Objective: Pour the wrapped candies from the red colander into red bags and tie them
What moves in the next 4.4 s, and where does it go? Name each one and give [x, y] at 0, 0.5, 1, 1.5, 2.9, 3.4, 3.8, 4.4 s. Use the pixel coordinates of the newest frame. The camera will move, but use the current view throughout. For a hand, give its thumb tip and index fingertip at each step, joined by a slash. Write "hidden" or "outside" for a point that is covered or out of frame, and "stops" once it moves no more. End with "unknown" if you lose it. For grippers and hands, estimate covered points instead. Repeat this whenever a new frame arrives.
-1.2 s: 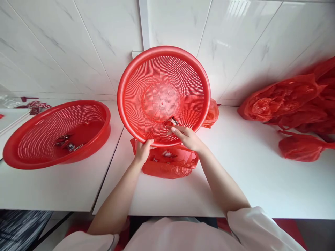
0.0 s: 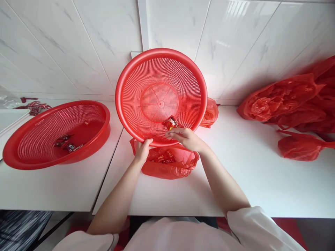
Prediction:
small round red colander: [161, 98] [165, 103] [156, 102] [149, 114] stops
red and white candy packet: [171, 124] [168, 137] [172, 128] [179, 123] [157, 132] [157, 135] [165, 145] [168, 139]
left hand: [152, 139]/[150, 138] [152, 139]/[151, 139] [148, 137]/[147, 136] [143, 134]/[144, 133] [161, 141]/[164, 146] [164, 144]/[165, 147] [169, 154]/[165, 157] [163, 144]/[164, 149]
right hand: [172, 135]/[165, 134] [169, 152]/[164, 133] [174, 133]/[173, 129] [179, 125]/[179, 126] [164, 136]/[166, 144] [162, 140]/[163, 148] [167, 136]/[167, 145] [174, 127]/[175, 138]

